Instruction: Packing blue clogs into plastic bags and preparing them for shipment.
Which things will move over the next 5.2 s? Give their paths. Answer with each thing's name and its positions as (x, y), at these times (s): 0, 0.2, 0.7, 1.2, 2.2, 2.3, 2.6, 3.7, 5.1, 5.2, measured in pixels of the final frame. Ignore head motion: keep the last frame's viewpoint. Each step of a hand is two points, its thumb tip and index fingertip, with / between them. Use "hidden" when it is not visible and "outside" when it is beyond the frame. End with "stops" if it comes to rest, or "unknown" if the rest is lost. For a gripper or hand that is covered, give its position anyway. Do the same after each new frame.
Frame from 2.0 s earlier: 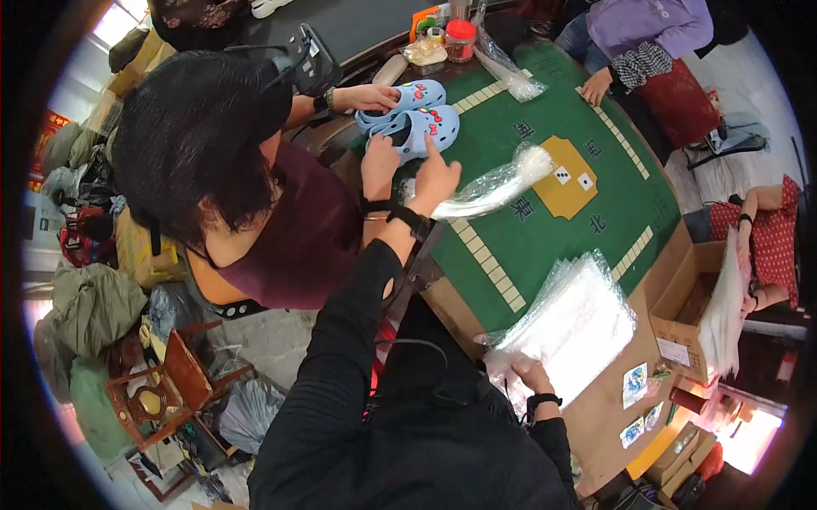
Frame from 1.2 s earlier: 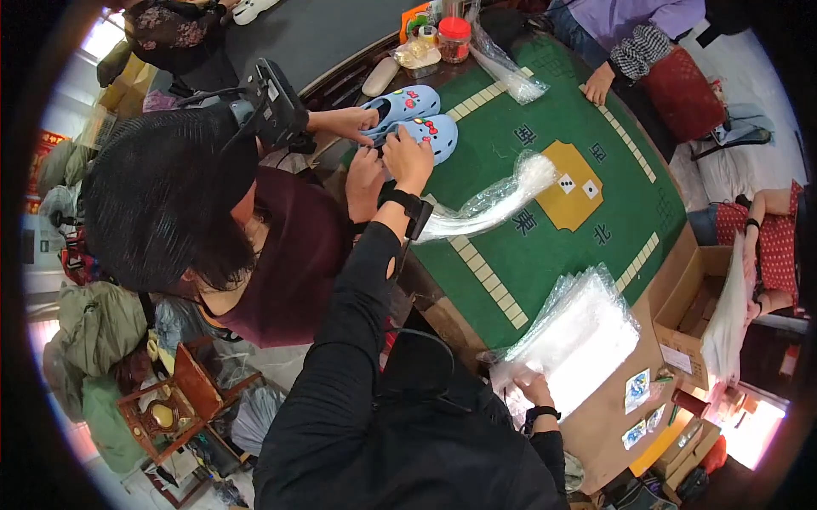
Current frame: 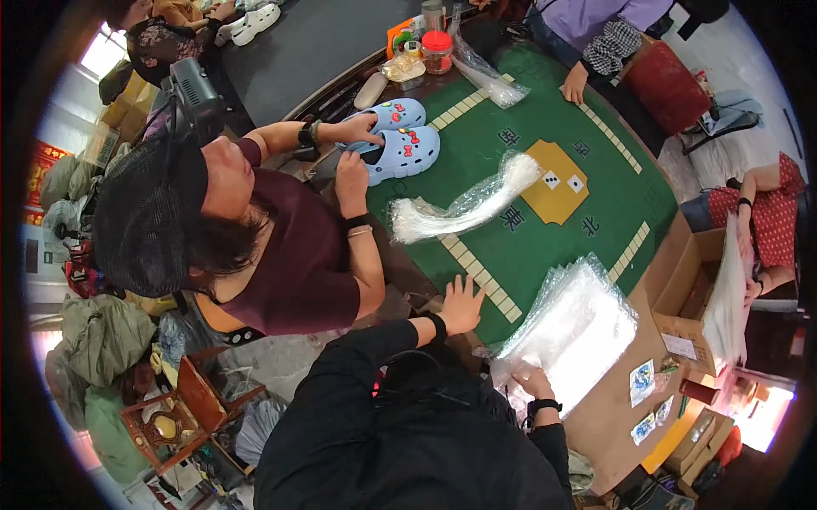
left hand: (476, 315)/(484, 286) (463, 327)/(472, 296) (461, 328)/(474, 295) unknown
right hand: (513, 374)/(524, 370) (511, 372)/(522, 368) (505, 367)/(511, 360) (499, 359)/(504, 353) (505, 364)/(508, 357) (505, 364)/(508, 357) (506, 361)/(509, 353) (507, 362)/(511, 354) stops

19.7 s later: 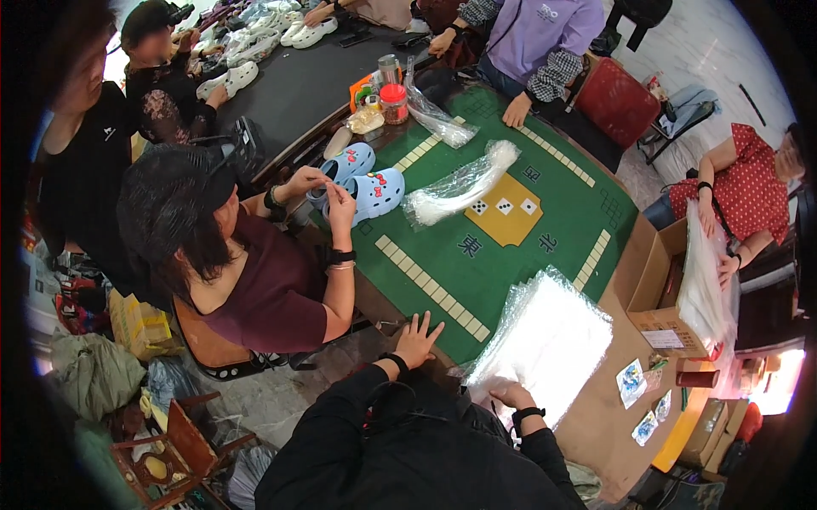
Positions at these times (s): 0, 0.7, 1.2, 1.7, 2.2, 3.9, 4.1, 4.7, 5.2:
clear plastic bag: (546, 346) (545, 352) (546, 361) stops
right hand: (489, 393)/(501, 389) (487, 393)/(497, 390) (484, 389)/(501, 389) (484, 388)/(496, 373) (490, 396)/(502, 374) (498, 390)/(515, 365) (499, 390)/(518, 364) (497, 391)/(516, 366) (636, 340)/(681, 333)

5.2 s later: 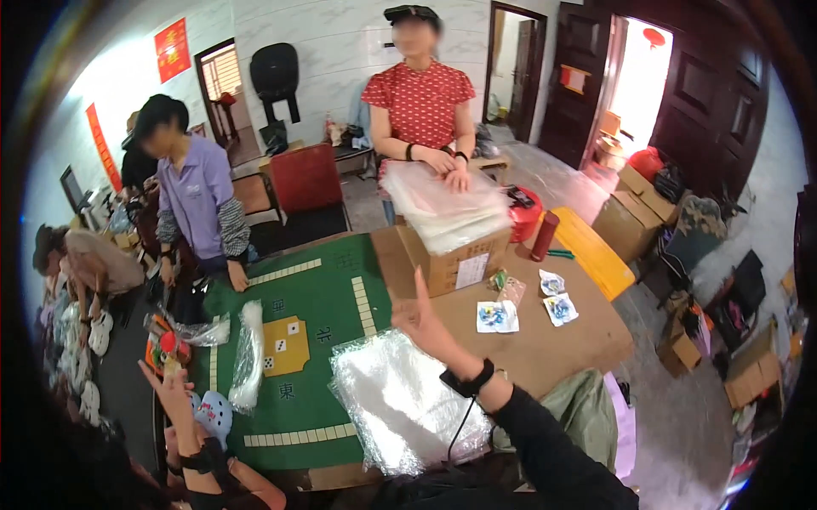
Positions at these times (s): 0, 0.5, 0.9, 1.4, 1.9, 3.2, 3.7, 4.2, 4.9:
clear plastic bag: (408, 400) (408, 400) (396, 396) (400, 395) (399, 395) (412, 390) (401, 394) (388, 405) (388, 405)
left hand: (176, 372)/(146, 360) (163, 381)/(147, 367) (134, 387)/(99, 385) (113, 362)/(84, 362) (106, 376)/(84, 371) (232, 405)/(217, 378) (393, 480)/(387, 463) (332, 412)/(326, 393) (348, 408)/(343, 393)
right hand: (395, 324)/(421, 275) (404, 313)/(403, 293) (416, 425)/(405, 410) (424, 444)/(407, 427) (426, 443)/(409, 426) (411, 429)/(407, 422) (422, 431)/(417, 418) (354, 461)/(325, 443) (349, 468)/(345, 465)

